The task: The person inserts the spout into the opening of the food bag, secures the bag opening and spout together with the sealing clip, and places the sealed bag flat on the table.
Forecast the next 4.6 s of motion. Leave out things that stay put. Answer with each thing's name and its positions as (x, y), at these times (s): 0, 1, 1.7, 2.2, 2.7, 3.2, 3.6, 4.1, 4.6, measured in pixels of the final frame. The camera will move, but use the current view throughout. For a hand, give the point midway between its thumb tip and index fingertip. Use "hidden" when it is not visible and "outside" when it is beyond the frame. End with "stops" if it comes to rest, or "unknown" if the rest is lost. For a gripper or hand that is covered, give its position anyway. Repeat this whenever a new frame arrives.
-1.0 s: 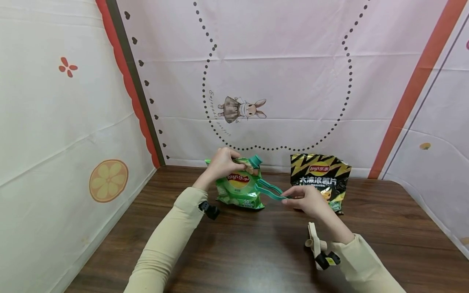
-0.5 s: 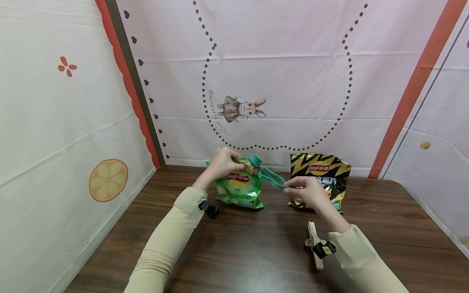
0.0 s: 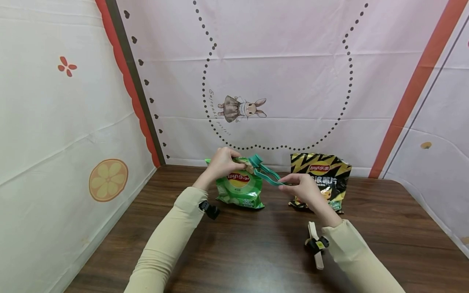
teal sealing clip: (267, 174) (253, 166) (249, 160) stops
right hand: (277, 185) (262, 175) (257, 170) (256, 170) (257, 168) (254, 166) (254, 166) (249, 164) (247, 162)

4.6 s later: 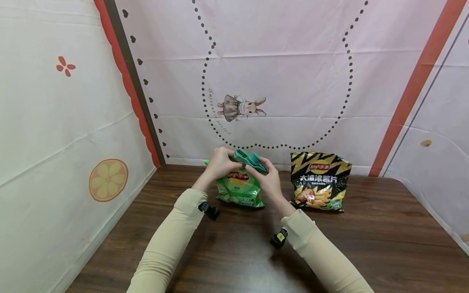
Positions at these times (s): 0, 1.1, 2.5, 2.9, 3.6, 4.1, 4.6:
left hand: (240, 164) (239, 165) (237, 166) (237, 166) (236, 152) stops

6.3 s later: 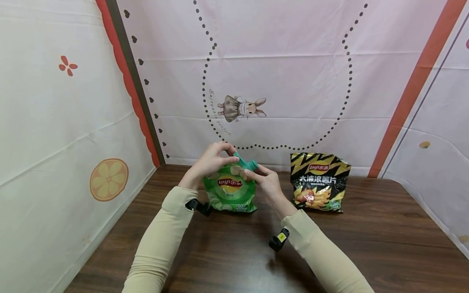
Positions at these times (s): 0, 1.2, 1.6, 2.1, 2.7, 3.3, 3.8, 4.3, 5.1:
green Lay's chip bag: (230, 186) (231, 183) (231, 192) (233, 197) stops
teal sealing clip: (245, 164) (250, 160) (250, 166) (254, 175) stops
teal spout: (252, 165) (254, 158) (253, 164) (257, 175) (256, 181) stops
left hand: (235, 159) (209, 175) (210, 180) (214, 183) (210, 183) (206, 176) (220, 176) (238, 179) (258, 187)
right hand: (245, 166) (246, 174) (250, 183) (253, 194) (255, 194) (259, 190) (264, 190) (280, 191) (309, 214)

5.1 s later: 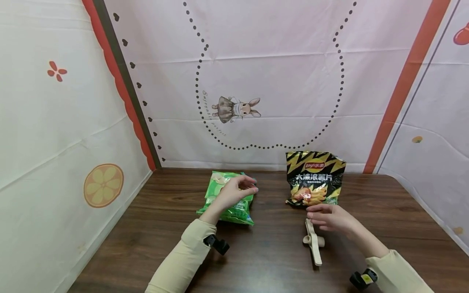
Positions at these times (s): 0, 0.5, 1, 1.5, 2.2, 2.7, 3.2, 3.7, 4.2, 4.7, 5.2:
beige sealing clip: (314, 242) (314, 242) (313, 241) (309, 240) (294, 229) (291, 222) (287, 209) (287, 203) stops
beige spout: (320, 242) (320, 242) (317, 241) (312, 238) (298, 228) (295, 218) (293, 206) (292, 200) stops
left hand: (255, 187) (261, 189) (261, 188) (262, 189) (277, 208) (276, 207) (270, 198) (269, 194) (268, 192) (267, 194) (267, 196)
right hand: (306, 213) (316, 229) (312, 238) (306, 238) (291, 231) (286, 221) (291, 209) (291, 202) (290, 199) stops

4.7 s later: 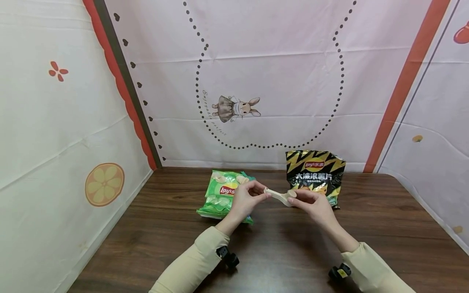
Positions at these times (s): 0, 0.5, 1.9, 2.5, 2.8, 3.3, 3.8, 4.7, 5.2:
beige sealing clip: (284, 199) (285, 200) (286, 200) (287, 202) (288, 202) (289, 204) (293, 207) (299, 214) (303, 222)
beige spout: (291, 195) (292, 196) (294, 193) (295, 193) (295, 193) (297, 195) (298, 197) (302, 200) (304, 202)
left hand: (266, 193) (267, 195) (267, 201) (270, 206) (272, 208) (268, 191) (277, 192) (279, 199) (283, 207)
right hand: (288, 197) (289, 197) (291, 194) (294, 193) (295, 192) (296, 194) (297, 197) (301, 199) (305, 198)

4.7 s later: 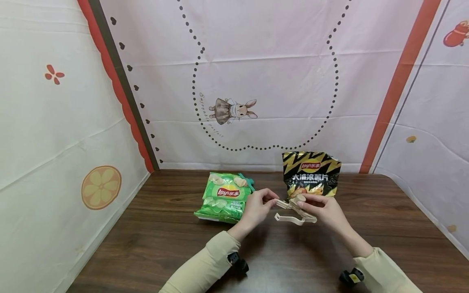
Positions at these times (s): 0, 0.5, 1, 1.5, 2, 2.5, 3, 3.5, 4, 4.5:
beige sealing clip: (295, 214) (300, 222) (302, 228) (302, 232) stops
beige spout: (298, 200) (301, 202) (304, 203) (307, 203) (309, 202) (315, 200) (320, 195) (323, 192) (326, 189) (328, 188)
left hand: (276, 200) (280, 207) (281, 216) (279, 224) (278, 226) (285, 213) (286, 180) (280, 159) (283, 157) (287, 159)
right hand: (297, 200) (301, 199) (304, 199) (308, 197) (312, 197) (318, 195) (322, 191) (326, 188) (329, 186) (330, 185)

